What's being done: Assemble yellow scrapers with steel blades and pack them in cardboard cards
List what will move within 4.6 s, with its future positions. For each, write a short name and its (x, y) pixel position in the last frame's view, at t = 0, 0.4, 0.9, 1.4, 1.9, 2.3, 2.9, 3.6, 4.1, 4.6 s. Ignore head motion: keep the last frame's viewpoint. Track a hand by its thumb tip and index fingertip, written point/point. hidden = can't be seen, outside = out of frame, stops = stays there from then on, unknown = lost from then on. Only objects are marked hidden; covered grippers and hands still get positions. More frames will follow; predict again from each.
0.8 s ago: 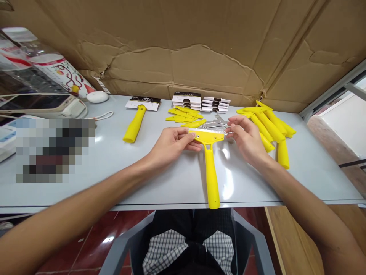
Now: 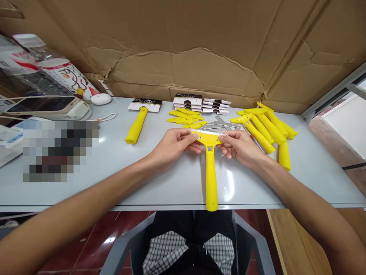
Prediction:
yellow scraper with steel blade: (210, 163) (202, 155) (198, 146) (197, 146) (186, 150) (185, 152) (184, 152) (185, 153) stops
small steel screw: hidden hidden hidden hidden hidden hidden hidden (219, 133) (212, 138) (212, 137)
left hand: (202, 133)/(201, 141) (213, 154)/(205, 121) (207, 147)/(208, 126) (202, 146)/(204, 128) (202, 141)/(195, 145) (198, 146)/(191, 150) (202, 144)/(192, 150) (202, 146)/(192, 151) (204, 147)/(195, 152) (204, 148)/(196, 152)
right hand: (215, 138)/(218, 141) (218, 132)/(222, 137) (216, 137)/(221, 141) (214, 140)/(219, 142) (226, 130)/(225, 133) (224, 137)/(219, 138) (217, 139)/(212, 143) (219, 132)/(217, 135) (212, 136)/(211, 138) (211, 136)/(211, 138)

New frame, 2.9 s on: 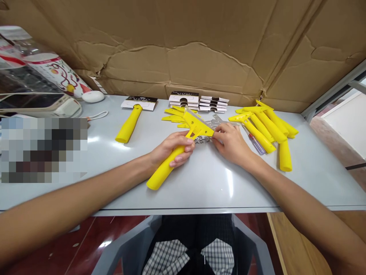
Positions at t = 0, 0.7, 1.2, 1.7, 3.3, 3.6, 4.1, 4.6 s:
screwdriver with clear purple handle: (254, 142) (254, 142) (254, 142) (254, 142) (250, 137) (248, 138) (234, 141) (232, 139)
small steel screw: hidden (216, 131) (208, 136) (208, 135) (204, 131) stops
right hand: (214, 138)/(209, 142) (216, 130)/(214, 133) (208, 135)/(207, 136) (207, 135)/(207, 136) (249, 138)/(250, 140) (251, 138)/(251, 144) (229, 138)/(230, 141) (228, 138)/(227, 141)

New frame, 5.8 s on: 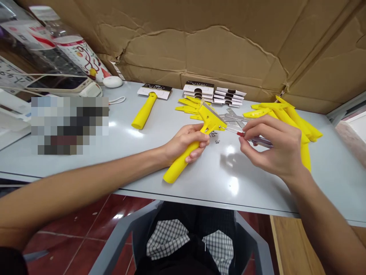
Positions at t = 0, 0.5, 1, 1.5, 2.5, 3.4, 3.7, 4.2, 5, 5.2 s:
screwdriver with clear purple handle: (250, 138) (250, 134) (247, 134) (247, 132) (248, 132) (248, 132) (249, 132) (246, 132) stops
right hand: (242, 138)/(243, 146) (244, 134)/(241, 138) (244, 137)/(236, 135) (246, 134)/(243, 138) (251, 127)/(250, 129) (245, 136)/(247, 131) (244, 136)/(246, 131) (246, 137)/(241, 142) (246, 133)/(244, 138) (244, 136)/(237, 142)

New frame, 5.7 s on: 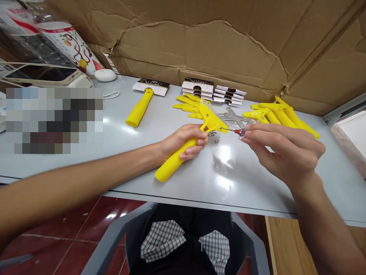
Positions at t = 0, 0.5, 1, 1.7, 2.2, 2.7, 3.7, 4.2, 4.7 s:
right hand: (247, 135)/(243, 142) (251, 136)/(253, 133) (250, 129)/(254, 127) (257, 134)/(256, 132) (255, 127)/(254, 130) (254, 129)/(253, 126) (246, 136)/(245, 125) (249, 135)/(248, 129) (249, 130)/(250, 125)

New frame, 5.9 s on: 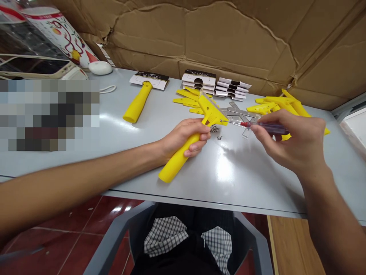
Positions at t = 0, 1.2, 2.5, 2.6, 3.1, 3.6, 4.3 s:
right hand: (252, 128)/(262, 130) (256, 125)/(264, 128) (254, 124)/(266, 130) (258, 120)/(272, 135) (255, 120)/(267, 132) (258, 119)/(265, 131) (255, 120)/(253, 132)

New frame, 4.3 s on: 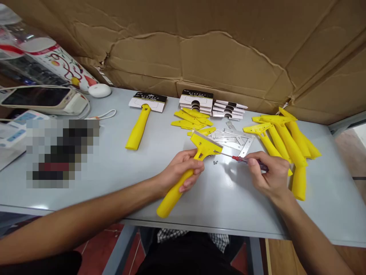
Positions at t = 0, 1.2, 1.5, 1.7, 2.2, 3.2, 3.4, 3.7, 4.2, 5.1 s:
left hand: (207, 162)/(195, 168) (211, 164)/(199, 168) (210, 163)/(198, 168) (211, 163)/(199, 167) (211, 165)/(200, 167) (212, 165)/(201, 164) (211, 164)/(201, 162) (212, 166)/(202, 164) (212, 164)/(199, 163) (212, 164)/(199, 162)
right hand: (249, 156)/(246, 164) (248, 157)/(247, 155) (244, 163)/(243, 154) (248, 156)/(246, 157) (248, 161)/(245, 160) (245, 160)/(249, 157) (244, 159)/(248, 158) (247, 154)/(254, 163) (242, 159)/(245, 161) (241, 163)/(238, 161)

